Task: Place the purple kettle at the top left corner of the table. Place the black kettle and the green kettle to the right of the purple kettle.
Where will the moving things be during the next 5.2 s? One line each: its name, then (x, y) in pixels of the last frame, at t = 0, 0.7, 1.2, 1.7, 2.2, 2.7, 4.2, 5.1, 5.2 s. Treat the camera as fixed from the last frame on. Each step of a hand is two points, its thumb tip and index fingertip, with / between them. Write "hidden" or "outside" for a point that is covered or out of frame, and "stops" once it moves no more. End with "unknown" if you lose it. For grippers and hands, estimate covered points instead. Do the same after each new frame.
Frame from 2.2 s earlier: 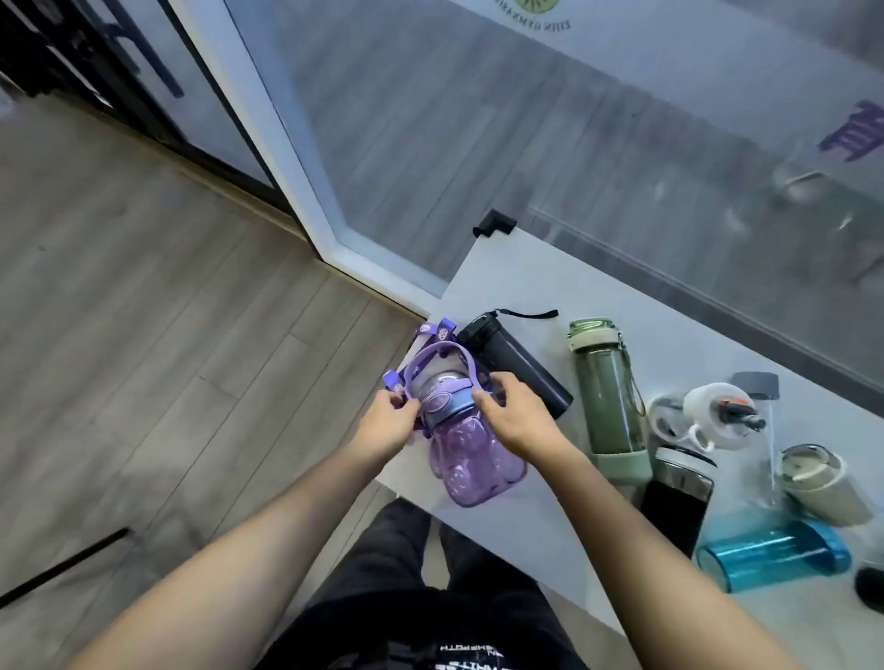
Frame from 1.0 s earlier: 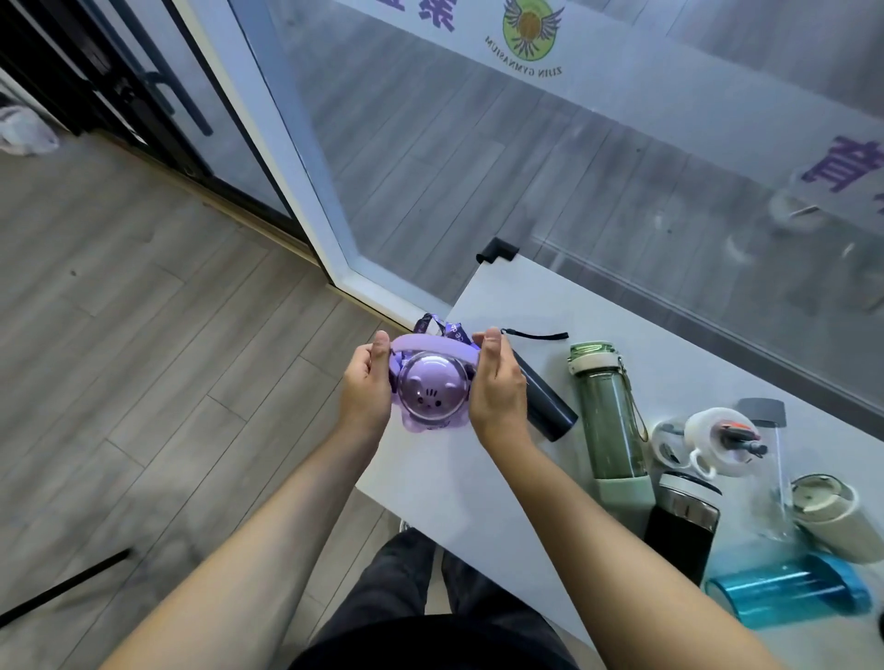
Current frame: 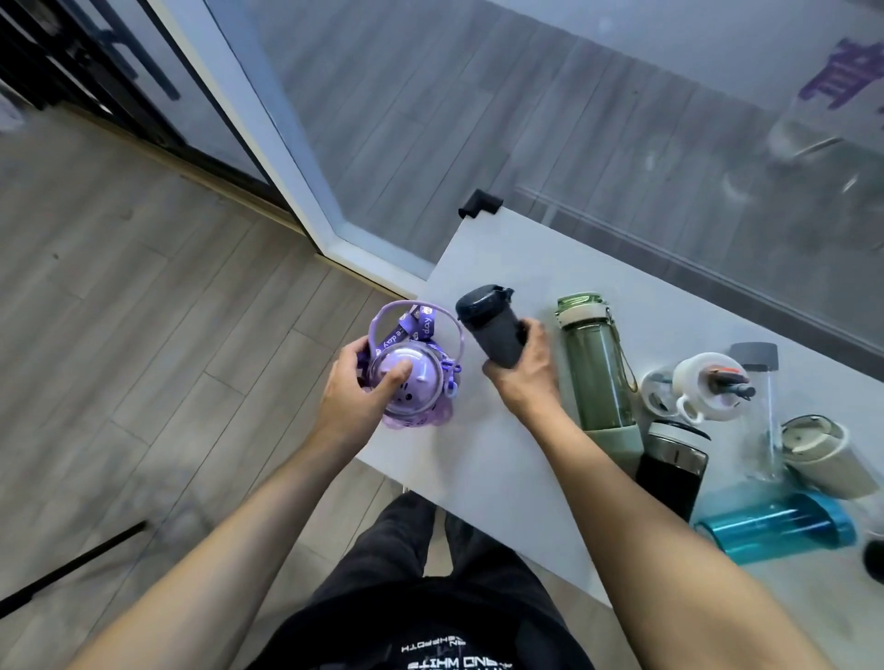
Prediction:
purple bear-shaped bottle: (413, 381) (424, 375) (422, 374) (418, 319) (529, 219) (520, 233) (521, 212) stops
black bottle with wrist strap: (495, 327) (538, 373) (542, 372) (542, 372) (542, 372) (542, 372) (542, 372) (551, 332) (574, 294)
left hand: (407, 365)/(384, 341) (418, 360)/(396, 339) (399, 357)/(388, 340) (397, 285)/(403, 282) (513, 196)/(514, 192) (519, 184)/(503, 190) (515, 259)/(516, 235) (483, 375)/(487, 351) (491, 372)/(494, 348)
right hand: (490, 364)/(513, 329) (496, 421)/(535, 406) (458, 356)/(464, 351) (452, 288)/(452, 306) (566, 205)/(562, 219) (553, 199)/(582, 196) (579, 258)/(593, 241) (539, 343)/(579, 291) (566, 310)/(608, 257)

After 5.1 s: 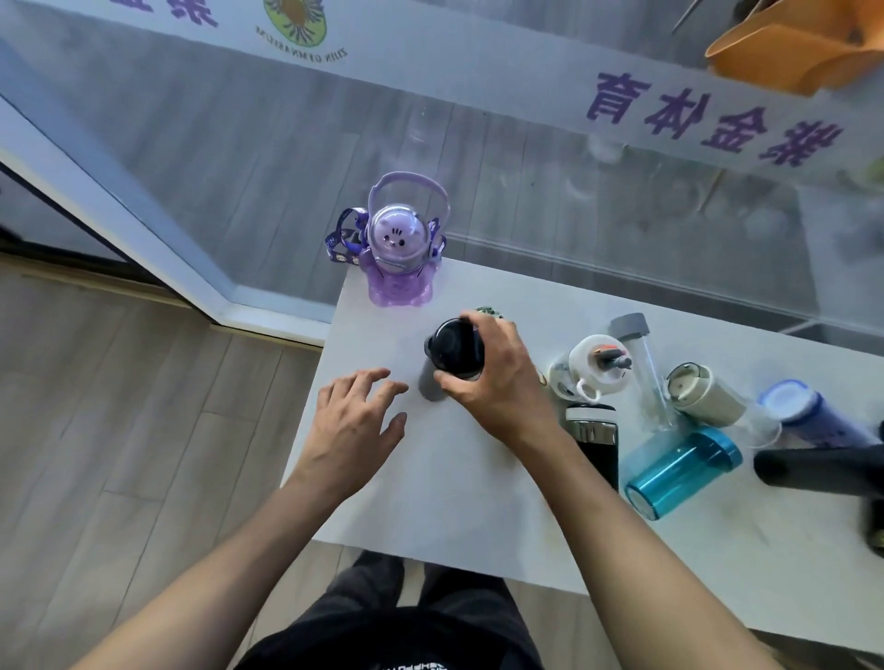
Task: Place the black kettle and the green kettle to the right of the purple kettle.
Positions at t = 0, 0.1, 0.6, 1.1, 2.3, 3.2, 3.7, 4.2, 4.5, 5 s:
black bottle with wrist strap: (453, 355) (463, 316) (497, 253) (502, 255) (508, 259) (508, 259) (502, 265) (504, 257) stops
green translucent bottle: (489, 315) (489, 315) (489, 315) (489, 315) (491, 381) (597, 273) (602, 264) (593, 262) (586, 261) (580, 265)
left hand: (399, 415)/(399, 390) (407, 409)/(405, 385) (434, 399)/(429, 378) (441, 395)/(436, 375) (407, 414)/(406, 388) (523, 261)/(530, 209) (516, 270)/(524, 222) (518, 266)/(523, 217) stops
right hand: (442, 371)/(465, 314) (457, 335)/(481, 278) (493, 261)/(511, 212) (496, 259)/(516, 212) (452, 358)/(488, 326) (590, 276)/(625, 235) (593, 261)/(623, 220) (585, 257)/(617, 219) (582, 255)/(613, 216) (582, 262)/(612, 212)

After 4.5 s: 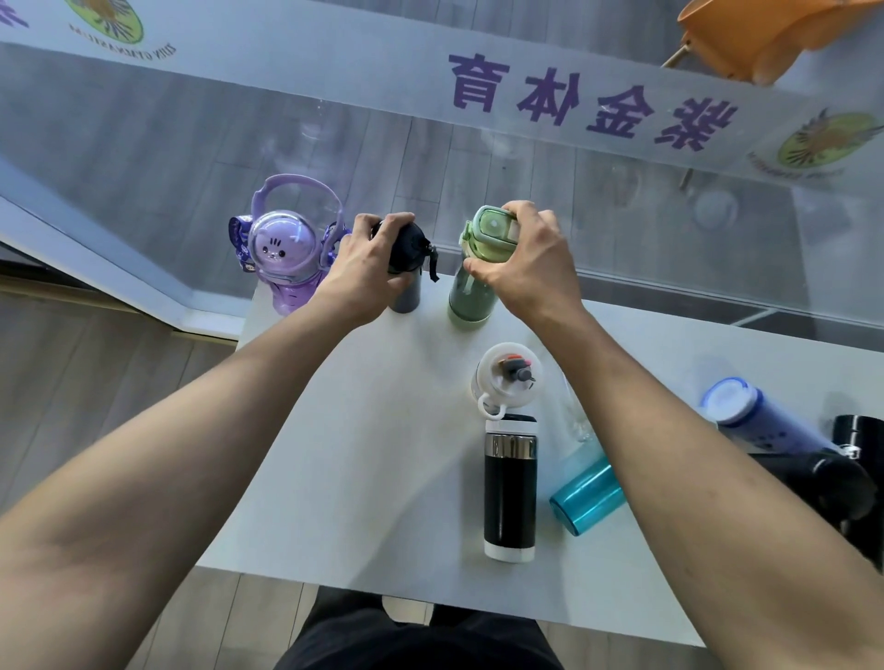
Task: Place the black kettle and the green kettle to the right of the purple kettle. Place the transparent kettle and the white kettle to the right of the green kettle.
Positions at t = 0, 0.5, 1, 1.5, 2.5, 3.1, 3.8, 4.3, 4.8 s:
clear bottle with gray cap: (573, 397) (573, 397) (573, 397) (573, 397) (592, 297) (580, 292) (569, 291) stops
white bottle with figurine lid: (506, 378) (506, 378) (506, 378) (506, 378) (506, 378) (506, 378) (506, 378) (513, 371) (650, 336)
left hand: (409, 275)/(410, 220) (409, 278)/(408, 214) (446, 365)/(445, 317) (521, 409)/(529, 362) (527, 407)/(529, 353) (524, 410)/(527, 355) (513, 414)/(502, 351) (485, 441)/(481, 398) (537, 440)/(540, 399)
right hand: (466, 262)/(503, 215) (465, 269)/(500, 211) (536, 296)/(567, 261) (599, 400)/(609, 376) (578, 285)/(598, 251) (572, 296)/(594, 257) (547, 383)/(561, 325) (509, 408)/(531, 341) (635, 362)/(687, 311)

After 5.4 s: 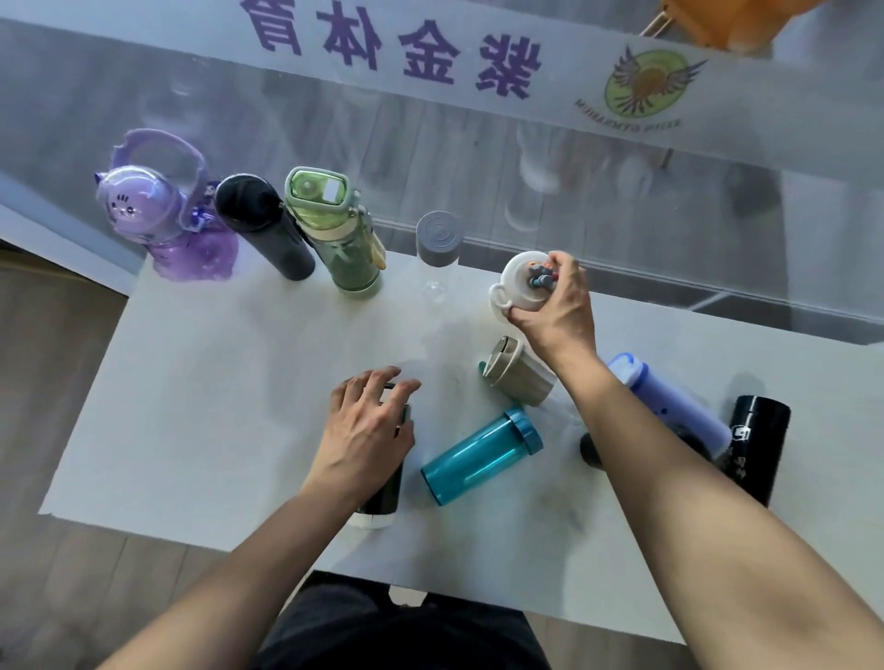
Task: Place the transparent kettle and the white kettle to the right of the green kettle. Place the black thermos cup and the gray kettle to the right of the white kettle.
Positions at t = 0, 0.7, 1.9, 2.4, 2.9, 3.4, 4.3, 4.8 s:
black thermos with silver band: (383, 470) (381, 465) (444, 410) (653, 358) (631, 306) (615, 300) stops
left hand: (399, 420)/(408, 390) (390, 430)/(400, 391) (463, 463)/(435, 386) (537, 440)/(534, 375) (560, 366)/(558, 308) (553, 350)/(561, 295) (535, 355)/(552, 296) (523, 367)/(549, 302)
right hand: (500, 306)/(547, 262) (500, 304)/(546, 258) (428, 443)/(464, 377) (639, 383)/(707, 317) (627, 329)/(655, 269) (612, 319)/(639, 261) (612, 323)/(652, 271) (608, 326)/(652, 264)

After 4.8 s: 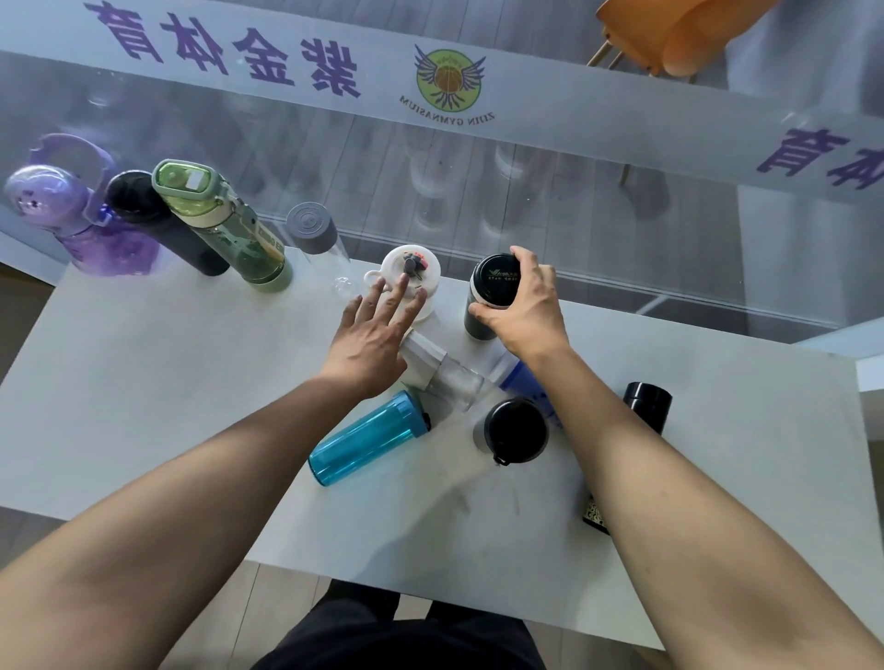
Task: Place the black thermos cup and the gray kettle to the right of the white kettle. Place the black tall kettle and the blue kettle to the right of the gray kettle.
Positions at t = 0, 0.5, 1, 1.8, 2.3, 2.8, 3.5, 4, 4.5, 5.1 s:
dark gray bottle: (511, 431) (511, 431) (508, 430) (579, 316) stops
tall black thermos with gold pattern: (630, 453) (630, 453) (630, 453) (630, 453) (630, 453) (630, 453) (630, 453) (635, 455) (688, 348) (675, 328)
left hand: (400, 349)/(418, 287) (428, 394)/(443, 354) (436, 438)/(450, 398) (497, 436)/(497, 399) (493, 429)/(491, 393) (502, 428)/(502, 389) (563, 454)/(575, 412) (572, 460)/(581, 409) (571, 462)/(574, 412) (569, 458)/(573, 412)
right hand: (472, 309)/(513, 252) (534, 379)/(561, 342) (489, 457)/(527, 395) (584, 339)/(607, 271) (578, 328)/(600, 265) (585, 348)/(634, 277) (655, 436)/(685, 411) (642, 403)/(678, 391) (676, 355)/(722, 315) (667, 338)/(717, 293)

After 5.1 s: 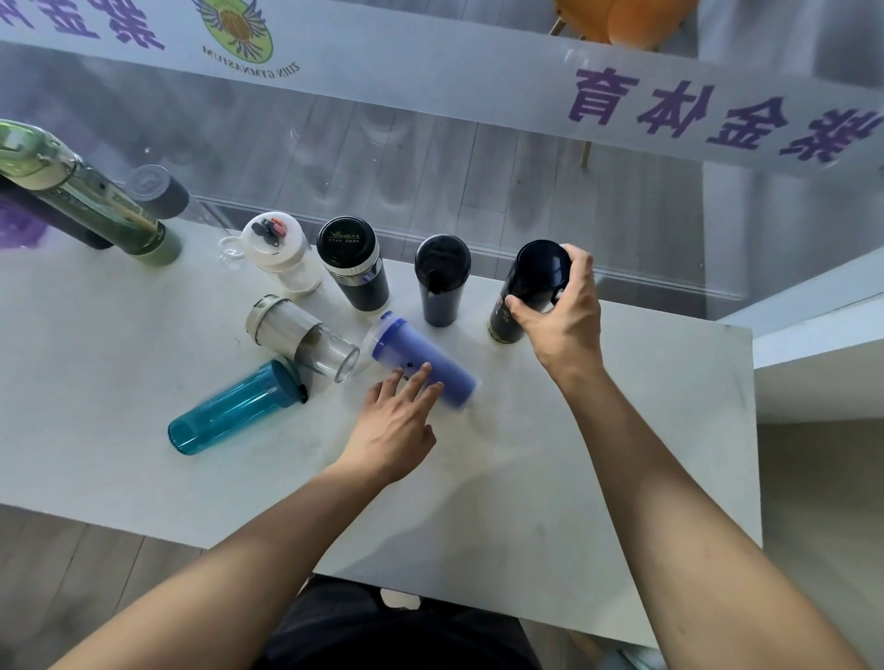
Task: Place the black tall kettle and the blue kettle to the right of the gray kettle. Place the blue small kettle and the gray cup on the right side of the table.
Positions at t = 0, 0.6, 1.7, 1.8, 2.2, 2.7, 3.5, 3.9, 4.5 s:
periwinkle blue bottle: (423, 359) (416, 356) (462, 377) (482, 388) (577, 377) (595, 318) stops
left hand: (425, 425)/(436, 380) (376, 409)/(384, 372) (338, 400)/(350, 368) (356, 404)/(369, 371) (421, 421)/(432, 389) (471, 422)/(476, 388) (423, 408)/(430, 374) (316, 423)/(317, 389) (256, 419)/(245, 372)
right hand: (508, 300)/(557, 253) (433, 370)/(445, 331) (416, 397)/(477, 357) (442, 406)/(506, 373) (543, 393)/(611, 361) (574, 328)/(631, 295) (559, 348)/(621, 307) (375, 378)/(391, 338) (270, 339)/(286, 299)

